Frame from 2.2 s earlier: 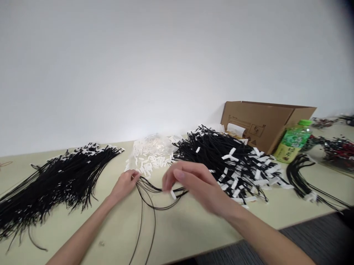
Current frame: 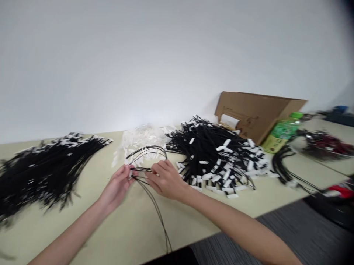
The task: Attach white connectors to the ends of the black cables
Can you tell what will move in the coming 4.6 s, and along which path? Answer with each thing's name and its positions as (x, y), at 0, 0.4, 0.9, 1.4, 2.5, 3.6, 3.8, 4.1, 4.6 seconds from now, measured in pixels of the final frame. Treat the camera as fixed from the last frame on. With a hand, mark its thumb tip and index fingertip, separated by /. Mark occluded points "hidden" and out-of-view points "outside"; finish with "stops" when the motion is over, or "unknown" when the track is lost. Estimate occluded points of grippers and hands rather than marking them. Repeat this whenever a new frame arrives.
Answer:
black cable bundle with white connectors: (145, 169) (144, 161) (146, 165) (145, 164) (153, 171) (149, 180) (150, 181) (150, 182) (152, 184)
left hand: (132, 166)/(133, 167) (131, 168)/(133, 166) (130, 167)/(133, 168) (127, 167)/(130, 167) (136, 173)/(140, 175) (139, 175)/(143, 179) (141, 177)/(146, 181) (142, 178)/(147, 182) (144, 180)/(148, 184)
right hand: (150, 179)/(151, 176) (160, 163)/(162, 162) (162, 165)/(162, 164) (153, 181)/(150, 178) (150, 192)/(142, 190) (153, 176)/(149, 174) (152, 178)/(151, 177) stops

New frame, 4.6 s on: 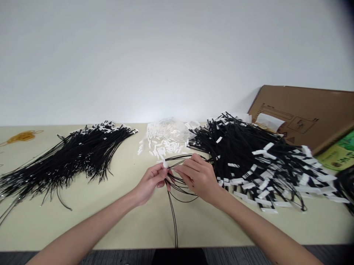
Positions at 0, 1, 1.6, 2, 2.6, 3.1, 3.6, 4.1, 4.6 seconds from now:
black cable bundle with white connectors: (176, 175) (175, 163) (175, 163) (174, 165) (175, 170) (176, 170) (176, 171) (177, 174) (174, 170)
left hand: (169, 169)/(172, 174) (160, 161)/(163, 163) (162, 162)/(164, 165) (159, 160)/(162, 164) (164, 165)/(167, 169) (164, 165)/(167, 170) (165, 167)/(168, 170) (169, 172)/(171, 174) (165, 167)/(168, 170)
right hand: (179, 171)/(176, 171) (172, 185)/(166, 184) (172, 184)/(167, 182) (222, 135)/(218, 134) (183, 169)/(183, 170) (183, 168)/(184, 171) (184, 168)/(186, 173) (180, 172)/(179, 175) (179, 176)/(174, 171)

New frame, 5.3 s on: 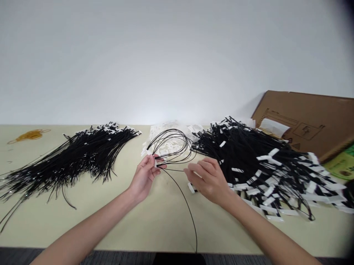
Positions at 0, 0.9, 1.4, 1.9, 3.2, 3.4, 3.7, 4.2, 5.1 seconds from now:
black cable bundle with white connectors: (173, 153) (179, 164) (180, 174) (181, 176) (182, 182) (181, 179) (179, 162) (176, 164) (180, 170)
left hand: (155, 156)/(157, 157) (165, 166)/(167, 169) (172, 171)/(175, 175) (173, 172)/(176, 177) (176, 176)/(178, 183) (173, 172)/(175, 177) (163, 161)/(165, 164) (161, 162)/(164, 166) (170, 168)/(173, 173)
right hand: (190, 173)/(187, 173) (243, 137)/(253, 122) (186, 173)/(184, 173) (186, 176)/(184, 175) (187, 178)/(182, 180) (185, 178)/(179, 175) (179, 190)/(170, 189) (222, 142)/(217, 136) (188, 172)/(189, 176)

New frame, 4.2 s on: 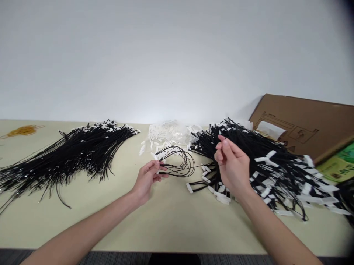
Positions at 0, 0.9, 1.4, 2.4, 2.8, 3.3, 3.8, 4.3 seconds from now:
black cable bundle with white connectors: (176, 163) (180, 170) (181, 173) (179, 183) (204, 162) (264, 123) hidden hidden
left hand: (160, 161)/(163, 165) (170, 168)/(172, 173) (172, 170)/(173, 177) (172, 176)/(175, 178) (152, 152)/(155, 153) (152, 150)/(154, 148) (117, 147)/(113, 139) (109, 138)/(108, 141)
right hand: (223, 143)/(218, 137) (188, 172)/(189, 176) (187, 172)/(190, 179) (183, 176)/(187, 177) (301, 134)/(295, 162) outside/(339, 118) unknown

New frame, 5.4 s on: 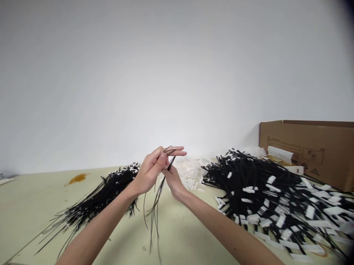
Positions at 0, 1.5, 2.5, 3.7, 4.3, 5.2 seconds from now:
black cable bundle with white connector: (160, 188) (214, 229) (203, 242) (199, 249) (197, 243) (191, 233)
small white connector: hidden hidden (202, 186) (188, 203) (185, 197) (181, 194)
left hand: (164, 153)/(165, 164) (190, 229)/(207, 247) (180, 194)/(183, 199) (188, 205)/(189, 211) (185, 201)/(185, 206) (182, 197)/(183, 203)
right hand: (163, 163)/(160, 161) (205, 175)/(208, 181) (203, 190)/(203, 190) (191, 201)/(186, 202) (192, 210)/(187, 207) (210, 175)/(208, 178)

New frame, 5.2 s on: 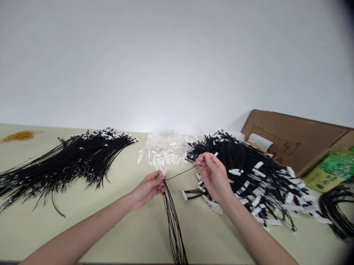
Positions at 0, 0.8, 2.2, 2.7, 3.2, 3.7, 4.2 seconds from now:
small white connector: (164, 172) (168, 173) (166, 174) (167, 174) (168, 177) stops
left hand: (164, 175)/(164, 180) (167, 179)/(167, 185) (167, 179)/(167, 183) (166, 179)/(167, 184) (168, 181)/(168, 187) stops
right hand: (207, 156)/(203, 158) (182, 179)/(182, 178) (182, 185)/(183, 187) (182, 185)/(182, 185) (181, 185)/(181, 186) (180, 186)/(180, 185) (180, 187)/(178, 185)

